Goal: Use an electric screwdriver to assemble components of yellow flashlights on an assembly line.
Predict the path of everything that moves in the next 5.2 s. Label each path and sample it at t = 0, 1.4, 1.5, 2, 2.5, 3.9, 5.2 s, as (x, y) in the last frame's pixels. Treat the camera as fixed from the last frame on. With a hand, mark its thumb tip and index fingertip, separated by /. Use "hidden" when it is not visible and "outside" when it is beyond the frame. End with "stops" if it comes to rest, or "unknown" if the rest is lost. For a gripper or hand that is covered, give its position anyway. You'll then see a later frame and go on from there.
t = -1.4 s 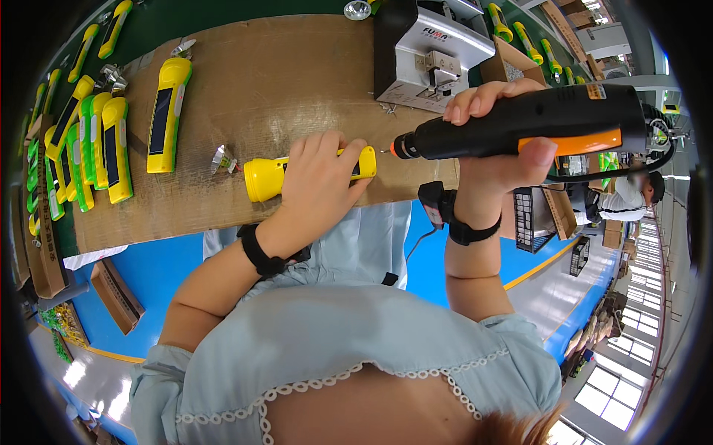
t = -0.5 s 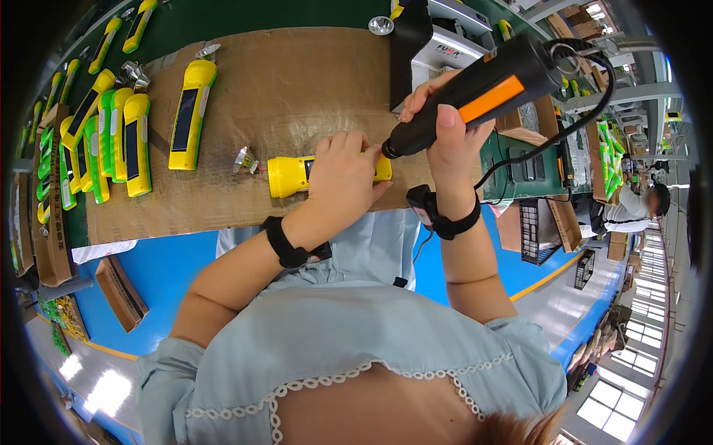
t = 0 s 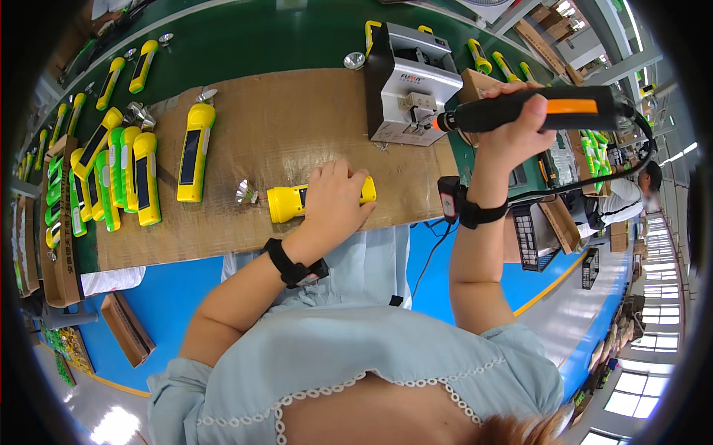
black and orange electric screwdriver: (529, 110) (400, 154) (406, 153) (496, 149) (499, 81) (416, 167) (469, 154)
yellow solar flashlight: (321, 198) (270, 218) (266, 218) (296, 188) (357, 164) (282, 201) (300, 202)
left hand: (371, 206)/(366, 178) (321, 207)/(312, 180) (321, 206)/(310, 179) (341, 165)/(342, 158) (339, 179)/(332, 143) (325, 206)/(314, 180) (322, 207)/(312, 177)
right hand: (537, 99)/(525, 85) (380, 169)/(388, 118) (394, 167)/(394, 114) (541, 171)/(498, 106) (491, 61)/(493, 61) (415, 196)/(414, 121) (501, 167)/(486, 111)

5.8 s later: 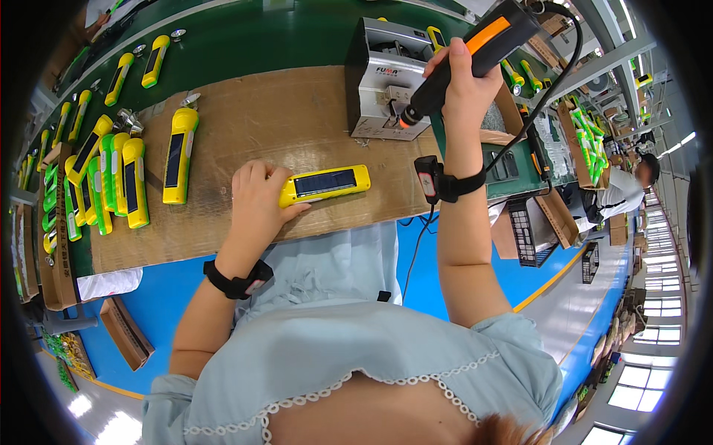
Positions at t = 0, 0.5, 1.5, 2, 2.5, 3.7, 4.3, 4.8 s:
black and orange electric screwdriver: (470, 61) (380, 96) (399, 74) (437, 114) (510, 102) (462, 140) (438, 122) (467, 56)
yellow solar flashlight: (313, 186) (308, 188) (307, 193) (337, 37) stops
yellow solar flashlight: (179, 156) (179, 156) (179, 156) (179, 156) (225, 184) (315, 179) stops
left hand: (302, 206)/(291, 177) (306, 203)/(292, 175) (289, 214)/(282, 188) (307, 101)/(274, 72) (239, 206)/(223, 164) (321, 196)/(312, 159) stops
right hand: (456, 42)/(450, 49) (340, 107)/(344, 77) (370, 94)/(352, 62) (402, 136)/(404, 99) (493, 87)/(493, 82) (429, 146)/(434, 120) (398, 130)/(416, 111) (448, 35)/(459, 44)

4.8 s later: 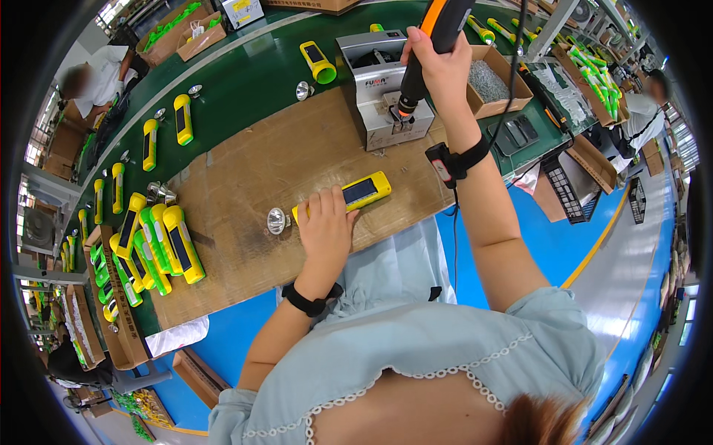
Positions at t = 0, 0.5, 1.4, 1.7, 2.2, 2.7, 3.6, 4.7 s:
black and orange electric screwdriver: (435, 42) (438, 99) (421, 112) (473, 83) (443, 45) (368, 152) (349, 162) (492, 53)
yellow solar flashlight: (342, 198) (341, 201) (338, 206) (341, 203) (333, 210) (339, 201) hidden (348, 199)
right hand: (408, 30)/(423, 33) (420, 105)/(413, 89) (395, 112)/(395, 105) (494, 68)/(460, 50) (431, 24)/(432, 33) (360, 172)/(346, 124) (336, 184)/(329, 148) (485, 39)/(477, 31)

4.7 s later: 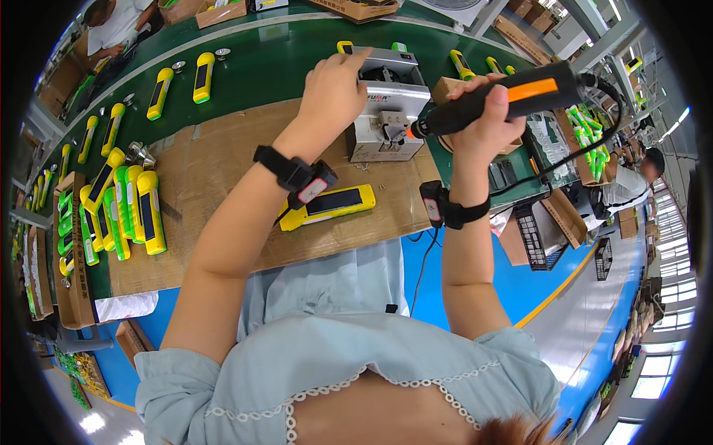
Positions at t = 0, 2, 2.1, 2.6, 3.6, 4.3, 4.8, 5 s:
black and orange electric screwdriver: (499, 100) (353, 175) (351, 171) (493, 95) (375, 127) (323, 122) (468, 125) (476, 159)
yellow solar flashlight: (325, 206) (309, 216) (307, 217) (330, 205) (320, 209) (312, 207) (317, 207) (281, 165)
left hand: (363, 89)/(367, 63) (320, 227)/(310, 203) (317, 229)/(306, 206) (315, 224)/(306, 197) (316, 224)/(305, 195) (309, 224)/(299, 193) (301, 233)/(288, 209) (292, 202)/(264, 191)
right hand: (497, 86)/(491, 77) (308, 199)/(326, 170) (297, 203)/(318, 172) (458, 82)/(462, 83) (335, 148)/(339, 115) (289, 151)/(297, 131) (481, 156)/(436, 97) (465, 185)/(451, 142)

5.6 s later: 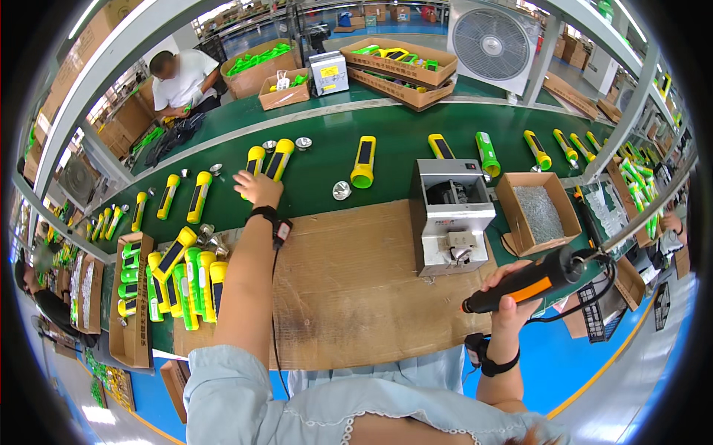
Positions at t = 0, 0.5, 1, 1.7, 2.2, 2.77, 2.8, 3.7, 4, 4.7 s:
black and orange electric screwdriver: (526, 284) (542, 233) (527, 221) (486, 321) (467, 313) (545, 262) (545, 250) (467, 297) (466, 288) (523, 287)
yellow solar flashlight: (277, 162) (284, 228) (323, 322) (365, 343) (363, 344) (368, 342) (368, 342) (364, 350) (364, 347) (371, 345)
yellow solar flashlight: (253, 167) (255, 231) (258, 289) stops
left hand: (279, 183)/(256, 178) (286, 253)/(262, 246) (335, 351)/(314, 318) (411, 328)/(399, 309) (413, 331)/(401, 311) (412, 331)/(402, 310) (412, 331)/(403, 309) (408, 342)/(409, 321) stops
right hand: (502, 298)/(513, 268) (537, 229)/(537, 208) (513, 213)/(517, 206) (473, 337)/(473, 285) (443, 329)/(449, 291) (540, 254)/(537, 231) (538, 236)/(539, 221) (456, 305)/(452, 272) (456, 294)/(448, 268) (520, 308)/(506, 261)

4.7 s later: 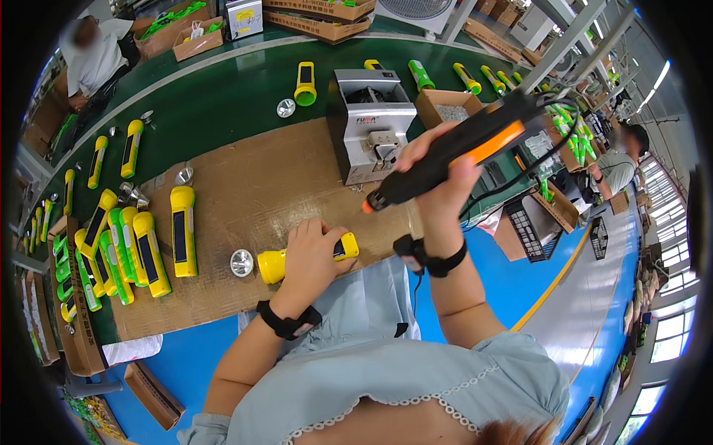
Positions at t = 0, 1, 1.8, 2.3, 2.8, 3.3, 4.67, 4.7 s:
black and orange electric screwdriver: (459, 150) (449, 99) (369, 216) (364, 208) (347, 202) (331, 198) (343, 171) (344, 169)
yellow solar flashlight: (309, 256) (317, 237) (311, 235) (309, 235) (307, 237) (306, 239) (314, 243) (313, 243)
left hand: (349, 259)/(344, 234) (309, 259)/(300, 232) (312, 251)/(298, 228) (310, 250)/(297, 226) (314, 249)/(298, 227) (313, 255)/(298, 232) (306, 262)/(294, 233) (306, 262)/(294, 233)
right hand: (462, 165)/(435, 133) (434, 84)/(434, 82) (365, 248)/(351, 182) (364, 226)/(354, 175) (323, 229)/(329, 181) (295, 245)/(303, 198) (315, 186)/(315, 161) (314, 184)/(315, 162)

